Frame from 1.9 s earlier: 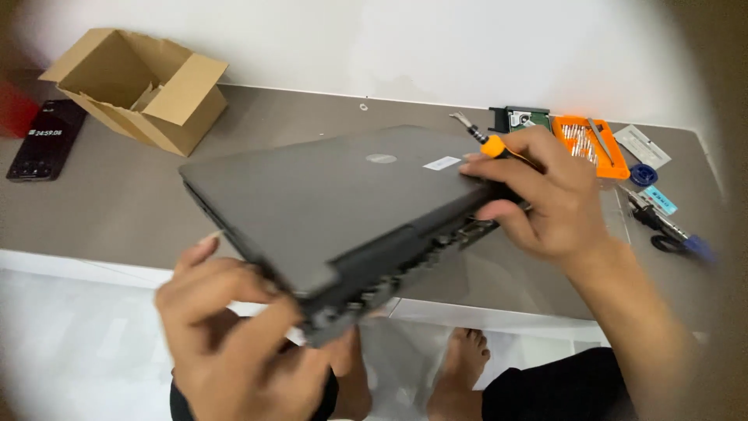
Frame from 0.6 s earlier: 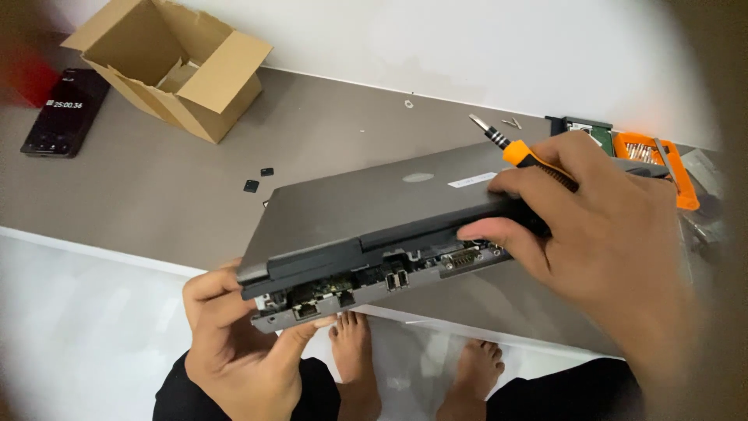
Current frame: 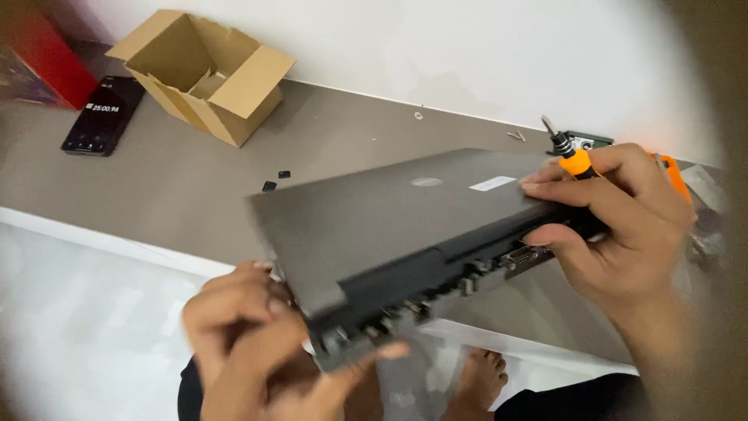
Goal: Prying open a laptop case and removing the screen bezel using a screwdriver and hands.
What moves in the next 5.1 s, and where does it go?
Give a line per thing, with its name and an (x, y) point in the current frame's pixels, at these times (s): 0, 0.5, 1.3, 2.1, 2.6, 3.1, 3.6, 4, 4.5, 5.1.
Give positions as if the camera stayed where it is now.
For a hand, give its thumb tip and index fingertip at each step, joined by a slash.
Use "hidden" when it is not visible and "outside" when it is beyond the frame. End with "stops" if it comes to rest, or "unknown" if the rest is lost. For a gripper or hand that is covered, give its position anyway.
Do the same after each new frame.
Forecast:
gray Dell laptop: (421, 234) (509, 245) (515, 259) (533, 227) (551, 244) (555, 231) (529, 269) (458, 233) (497, 216) (539, 240)
orange and black screwdriver: (577, 164) (709, 180) (564, 195) (569, 208) (605, 253) (679, 242) outside (676, 243) (655, 251) outside
left hand: (370, 332)/(326, 330) (691, 360)/(719, 395) outside outside (423, 272)/(431, 242) (455, 257)/(444, 234) (414, 276)/(425, 284) (485, 271)/(495, 290) (595, 293)/(596, 299) (598, 305)/(624, 330)
right hand: (531, 229)/(536, 185) (671, 226)/(659, 190) (545, 339)/(561, 257) (603, 272)/(624, 265) (593, 307)/(605, 270) (633, 293)/(624, 247) (725, 363)/(664, 275) (659, 295)/(608, 243) (637, 289)/(611, 249) (693, 351)/(702, 239)

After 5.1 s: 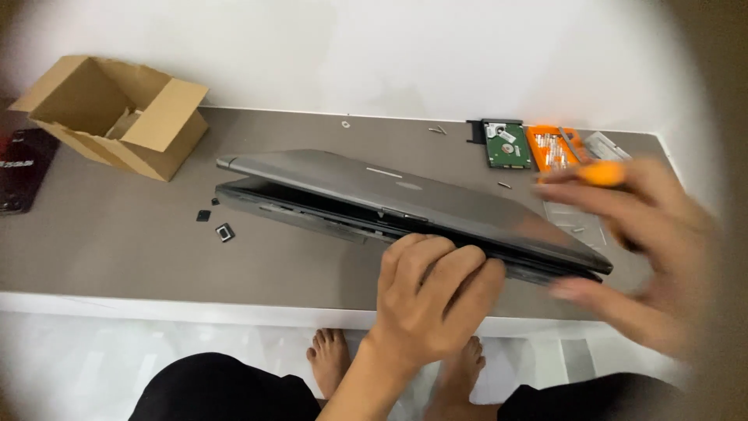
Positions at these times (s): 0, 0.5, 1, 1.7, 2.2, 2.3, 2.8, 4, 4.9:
gray Dell laptop: (411, 210) (406, 208) (395, 199) (404, 188) (422, 188) (426, 187) (447, 188) (421, 199) (422, 192)
orange and black screwdriver: (602, 174) (526, 189) (520, 184) (527, 161) (545, 153) (548, 152) (555, 140) (483, 174) (492, 172)
left hand: (462, 256)/(488, 273) (473, 242)/(489, 269) (336, 216)/(310, 195) (345, 189)/(361, 197) (422, 197)/(391, 191) (429, 195)/(397, 190) (439, 216)/(405, 206) (425, 231)/(407, 236) (415, 240)/(415, 222)
right hand: (558, 282)/(549, 188) (529, 253)/(494, 212) (527, 238)/(499, 203) (533, 219)/(507, 186) (552, 206)/(517, 174) (556, 202)/(518, 172) (554, 214)/(519, 162) (477, 232)/(473, 191) (486, 226)/(484, 191)

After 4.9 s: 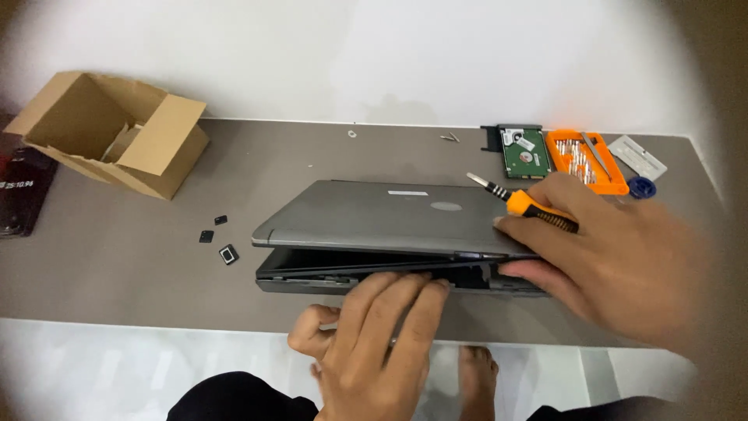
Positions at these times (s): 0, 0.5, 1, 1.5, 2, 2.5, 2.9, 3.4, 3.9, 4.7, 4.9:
orange and black screwdriver: (522, 205) (523, 199) (524, 197) (524, 200) (528, 204) (515, 172) (478, 187) (483, 186) (486, 183) (490, 191) (490, 196)
left hand: (440, 310)/(439, 283) (430, 287)/(443, 282) (435, 271)/(445, 283) (438, 275)/(449, 289) (444, 290)/(452, 284) (426, 286)/(425, 314) (431, 284)/(415, 329) (434, 289)/(411, 338) (430, 289)/(415, 331) (418, 294)/(421, 346) (435, 293)/(422, 345)
right hand: (516, 267)/(512, 225) (517, 260)/(512, 220) (517, 260)/(511, 215) (518, 262)/(514, 216) (520, 270)/(513, 221) (485, 276)/(476, 196) (470, 256)/(461, 204) (467, 252)/(470, 208) (469, 244)/(469, 197) (473, 252)/(473, 205) (475, 258)/(476, 213)

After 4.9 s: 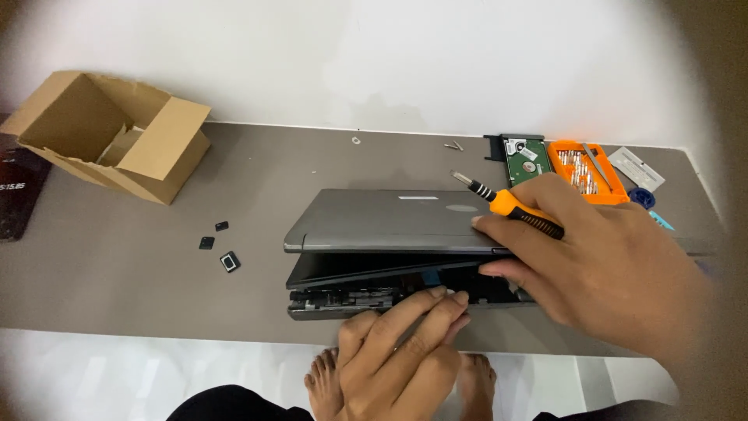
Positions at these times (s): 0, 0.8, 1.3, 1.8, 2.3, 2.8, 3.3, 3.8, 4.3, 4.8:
gray Dell laptop: (462, 243) (467, 248) (462, 244) (468, 241) (458, 205) (443, 190) (439, 195) (472, 213) (526, 236) (496, 241)
orange and black screwdriver: (507, 205) (505, 211) (505, 212) (533, 170) (520, 62) outside (556, 31) (625, 76) (728, 164) (666, 190)
left hand: (462, 305)/(448, 358) (476, 308)/(448, 351) (461, 315)/(451, 356) (463, 298)/(449, 350) (486, 314)/(450, 360) (467, 333)/(455, 349) (471, 337)/(440, 373) (483, 392)/outside (513, 410)/outside outside
right hand: (492, 268)/(492, 221) (491, 274)/(491, 229) (492, 277)/(489, 228) (511, 229)/(506, 192) (506, 113)/(508, 104) (481, 28)/(492, 35) (460, 22)/(486, 29) (584, 113)/(573, 100) (668, 181)/(676, 151) (626, 190)/(628, 199)

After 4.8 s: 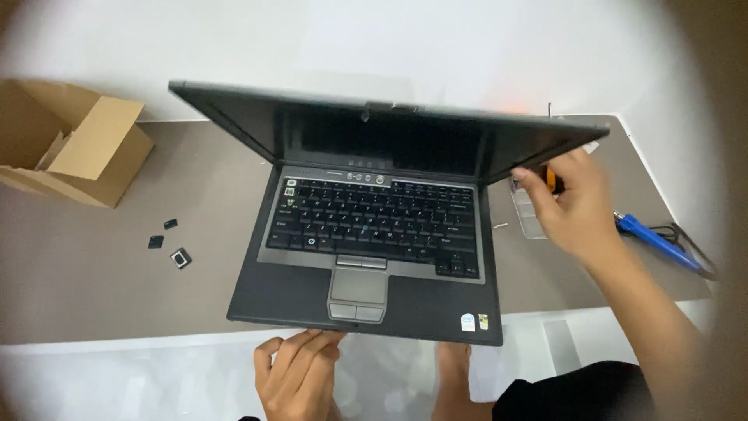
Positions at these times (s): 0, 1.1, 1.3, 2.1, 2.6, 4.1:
gray Dell laptop: (376, 196) (370, 199) (372, 195) (353, 183) (352, 174) (354, 153)
orange and black screwdriver: (552, 175) (542, 171) (544, 172) (539, 121) (536, 83) (477, 272)
left hand: (320, 341)/(336, 366) (287, 352)/(316, 360) (254, 303)/(253, 295) (211, 67)/(212, 107) (217, 33)/(219, 74) outside/(265, 7)
right hand: (516, 172)/(521, 182) (511, 166)/(510, 176) (512, 167)/(514, 172) (538, 98)/(532, 150) (525, 75)/(520, 131) (434, 310)/(433, 272)

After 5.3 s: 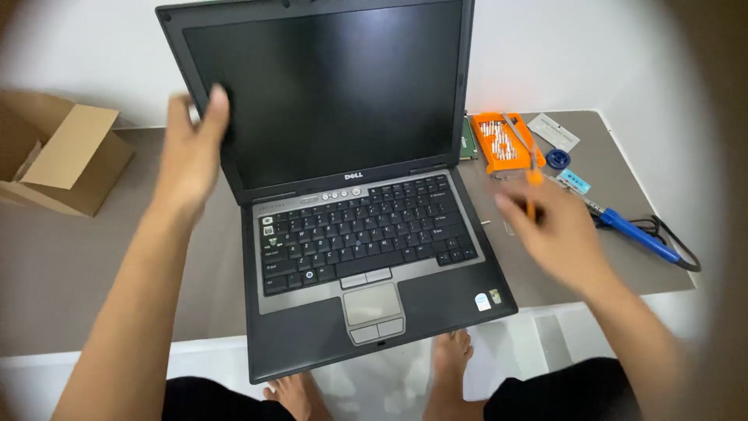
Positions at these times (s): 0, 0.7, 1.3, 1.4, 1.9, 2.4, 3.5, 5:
orange and black screwdriver: (534, 181) (510, 164) hidden hidden hidden (485, 154) (489, 155) (557, 167)
left hand: (222, 89)/(212, 98) (240, 206)/(231, 195) (240, 207)/(232, 197) (239, 208)/(231, 198) (240, 209)/(230, 200) (248, 202)/(236, 202) (268, 199)/(237, 190) (250, 114)/(246, 122)
right hand: (495, 204)/(489, 196) (452, 166)/(458, 159) (448, 162)/(457, 159) (447, 164)/(457, 162) (455, 165)/(457, 159) (451, 164)/(454, 162) (453, 165)/(449, 160) (533, 198)/(531, 190)

